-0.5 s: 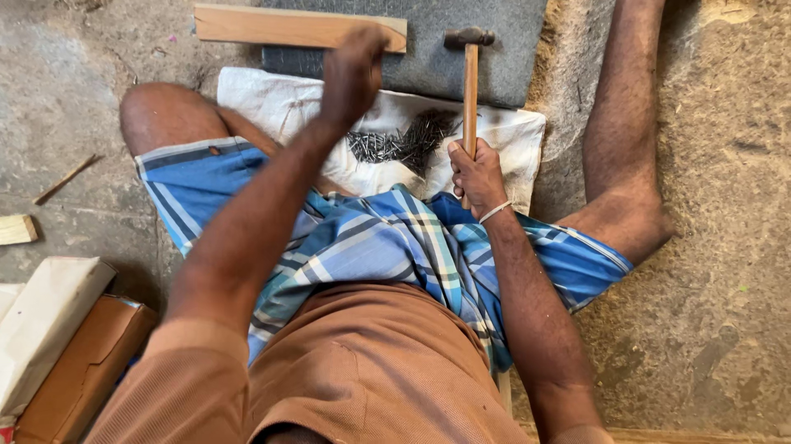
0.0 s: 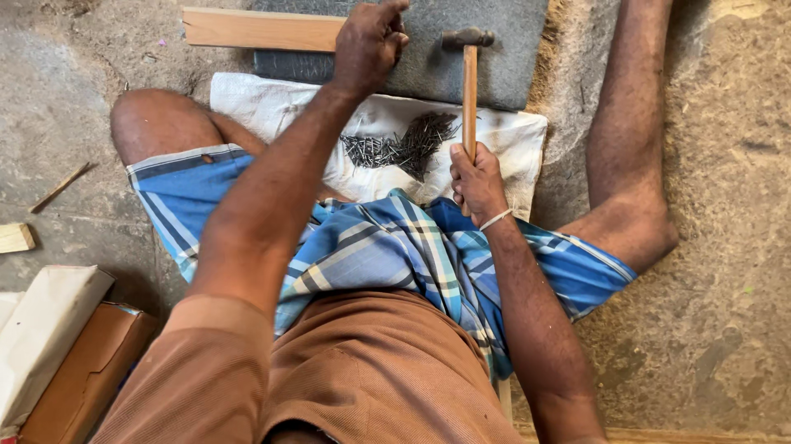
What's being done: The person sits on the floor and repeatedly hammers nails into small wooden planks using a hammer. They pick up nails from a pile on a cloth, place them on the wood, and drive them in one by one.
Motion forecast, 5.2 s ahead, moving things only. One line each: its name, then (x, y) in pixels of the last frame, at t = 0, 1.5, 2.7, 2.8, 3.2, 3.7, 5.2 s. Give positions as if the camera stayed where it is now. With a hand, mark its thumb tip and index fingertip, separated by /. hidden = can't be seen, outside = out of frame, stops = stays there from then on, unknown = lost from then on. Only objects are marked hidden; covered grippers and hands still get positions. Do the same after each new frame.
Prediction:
hammer with wooden handle: (470, 95) (499, 94) (458, 103) (446, 99) (475, 102) (469, 94) (489, 99)
left hand: (402, 32)/(399, 3) outside (374, 121)/(382, 110) (408, 163)/(410, 154) (404, 141)/(403, 126) (405, 34)/(410, 20) unknown
right hand: (454, 146)/(454, 158) (481, 148)/(472, 154) (451, 153)/(449, 166) (440, 156)/(440, 169) (463, 154)/(459, 161) (458, 144)/(457, 158) (477, 147)/(469, 159)

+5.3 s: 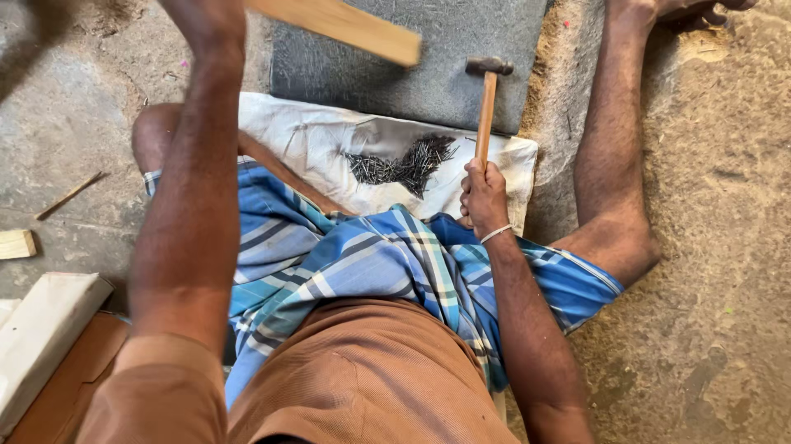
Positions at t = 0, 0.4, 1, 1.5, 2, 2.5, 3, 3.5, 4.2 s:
hammer with wooden handle: (486, 117) (456, 111) (473, 112) (466, 110) (468, 111) (475, 74) (514, 93) (493, 104) (482, 112)
brown-grained wooden plank: (315, 15) (310, 49) (310, 49) (310, 49) (301, 48) (295, 42) (299, 42) (303, 48) outside
left hand: outside (382, 111)/(385, 105) (401, 140)/(408, 133) (373, 55)/(386, 41) (398, 44)/(395, 40) (399, 54)/(399, 29) (392, 58)/(392, 25) (371, 77)/(386, 42) (221, 71)/(204, 28)
right hand: (475, 161)/(467, 171) (453, 160)/(448, 171) (461, 156)/(462, 171) (453, 159)/(457, 173) (454, 157)/(457, 172) (466, 150)/(478, 140) (488, 166)/(501, 151) (486, 159)/(486, 156) (472, 159)/(475, 160)

